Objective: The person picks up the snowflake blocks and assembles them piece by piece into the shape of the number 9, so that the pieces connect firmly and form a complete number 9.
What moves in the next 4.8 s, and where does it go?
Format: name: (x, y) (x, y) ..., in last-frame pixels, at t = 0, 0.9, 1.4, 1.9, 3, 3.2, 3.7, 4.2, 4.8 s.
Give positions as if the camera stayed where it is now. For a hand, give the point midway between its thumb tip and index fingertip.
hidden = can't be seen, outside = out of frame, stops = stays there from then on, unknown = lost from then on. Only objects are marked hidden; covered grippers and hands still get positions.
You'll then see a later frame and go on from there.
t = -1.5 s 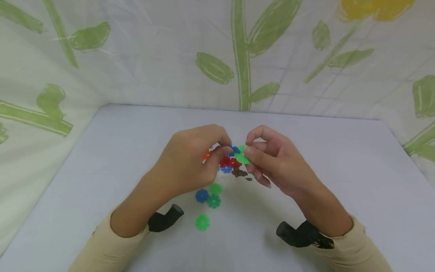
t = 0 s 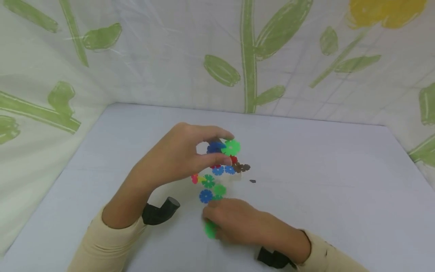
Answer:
multicolored snowflake block assembly: (220, 165) (228, 171) (224, 177) (227, 176) (205, 165) (206, 163) (217, 155) (215, 160) (216, 168)
light green snowflake block: (231, 148) (239, 153) (241, 159) (241, 156) hidden hidden (211, 137) (221, 153) (224, 161)
light green snowflake block: (211, 229) (260, 154) (257, 155) (255, 152) (229, 146) (228, 145) (230, 140) (243, 154) (248, 165)
light green snowflake block: (220, 190) (220, 190) (220, 190) (220, 190) (218, 187) (226, 178) (253, 146) (259, 158) (264, 171)
left hand: (227, 154) (237, 159) (237, 164) (239, 163) (219, 148) (220, 148) (224, 142) (235, 159) (241, 170)
right hand: (208, 232) (256, 153) (254, 156) (247, 154) (219, 190) (221, 188) (247, 148) (257, 155) (261, 166)

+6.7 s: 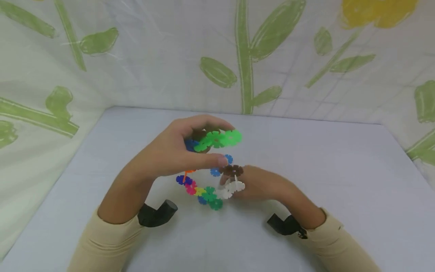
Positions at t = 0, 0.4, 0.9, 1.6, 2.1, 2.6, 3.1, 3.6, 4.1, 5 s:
multicolored snowflake block assembly: (190, 172) (190, 169) (194, 168) (199, 171) (203, 165) (205, 170) (208, 171) (211, 173) (212, 173) (190, 180)
light green snowflake block: (203, 144) (202, 143) (201, 145) (194, 149) (194, 145) (199, 150) (206, 150) (208, 151) (209, 152) hidden
light green snowflake block: (215, 139) (214, 138) (214, 141) (207, 144) (209, 140) (214, 146) (218, 148) (221, 150) (221, 151) (207, 161)
light green snowflake block: (230, 138) (229, 137) (231, 140) (226, 147) (225, 141) (231, 148) (234, 152) (237, 153) (235, 153) (215, 155)
dark green snowflake block: (215, 203) (215, 203) (204, 228) (214, 214) (248, 145) (248, 150) (250, 152) (251, 154) (248, 153) (225, 152)
left hand: (225, 148) (225, 145) (225, 147) (220, 152) (221, 147) (227, 154) (231, 154) (234, 156) (235, 156) (216, 153)
right hand: (223, 190) (213, 202) (205, 217) (210, 212) (245, 145) (246, 148) (248, 147) (249, 149) (247, 148) (229, 156)

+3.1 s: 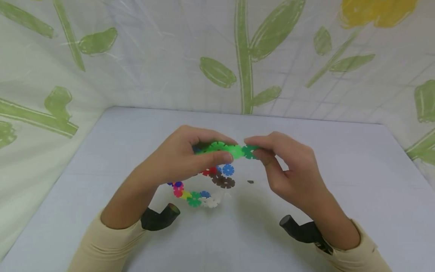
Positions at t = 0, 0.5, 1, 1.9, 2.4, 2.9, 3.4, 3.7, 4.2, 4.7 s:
multicolored snowflake block assembly: (207, 172) (210, 173) (212, 173) (189, 180) (187, 190) (191, 176) (201, 162) (212, 165) (217, 172) (213, 174)
light green snowflake block: (217, 148) (221, 150) (221, 151) (206, 161) (200, 171) (202, 158) (192, 141) hidden hidden hidden
light green snowflake block: (233, 152) (236, 154) (235, 153) (215, 155) hidden hidden hidden (219, 152) (224, 163) (223, 166)
dark green snowflake block: (249, 152) (251, 155) (247, 153) (224, 153) (222, 159) (221, 143) (222, 133) (234, 144) (239, 157) (238, 156)
blue snowflake block: (205, 196) (205, 196) (205, 196) (205, 196) (219, 204) (228, 209) (245, 156) (253, 152) (253, 162) (250, 160)
left hand: (230, 154) (233, 156) (234, 156) (215, 153) (211, 159) (208, 145) (210, 135) (222, 146) (226, 157) (226, 160)
right hand: (247, 148) (248, 149) (246, 148) (229, 156) (201, 215) (222, 208) (244, 155) (254, 149) (254, 158) (249, 156)

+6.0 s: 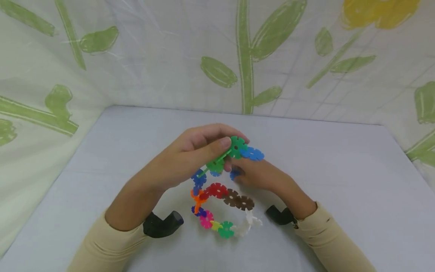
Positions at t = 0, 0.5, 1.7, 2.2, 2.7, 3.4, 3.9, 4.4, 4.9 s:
multicolored snowflake block assembly: (211, 190) (210, 180) (211, 179) (210, 178) (202, 173) (204, 177) (206, 176) (205, 165) (208, 167)
light green snowflake block: (204, 172) (201, 163) hidden hidden hidden hidden hidden hidden hidden
light green snowflake block: (215, 164) (212, 155) (216, 157) (217, 158) (207, 152) (209, 155) (208, 152) (203, 144) (208, 147)
light green snowflake block: (224, 156) (220, 146) (224, 148) hidden hidden hidden hidden hidden hidden
dark green snowflake block: (236, 147) (231, 137) (235, 140) (235, 142) (225, 135) (229, 140) (226, 135) (220, 124) (225, 128)
blue snowflake block: (253, 154) (242, 141) (249, 145) (249, 146) (239, 140) (243, 146) (240, 140) (234, 127) (239, 131)
blue snowflake block: (235, 174) (257, 141) (269, 148) (269, 148) (256, 143) (263, 146) (262, 143) (252, 127) (263, 133)
blue snowflake block: (215, 172) (215, 172) (215, 172) (215, 172) (215, 172) (215, 172) (232, 190) (272, 134) (279, 138)
left hand: (234, 145) (231, 136) (234, 139) (234, 140) (224, 134) (227, 137) (225, 134) (218, 124) (223, 127)
right hand: (231, 178) (253, 143) (263, 146) (259, 147) (260, 133) (221, 181) (230, 189) (263, 135) (272, 136)

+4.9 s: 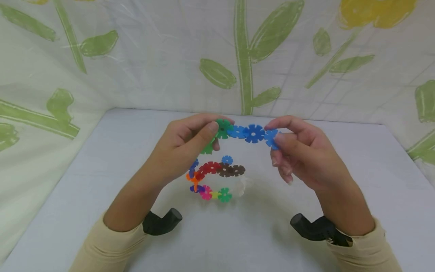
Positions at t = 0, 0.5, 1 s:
blue snowflake block: (254, 134) (254, 137) (255, 142)

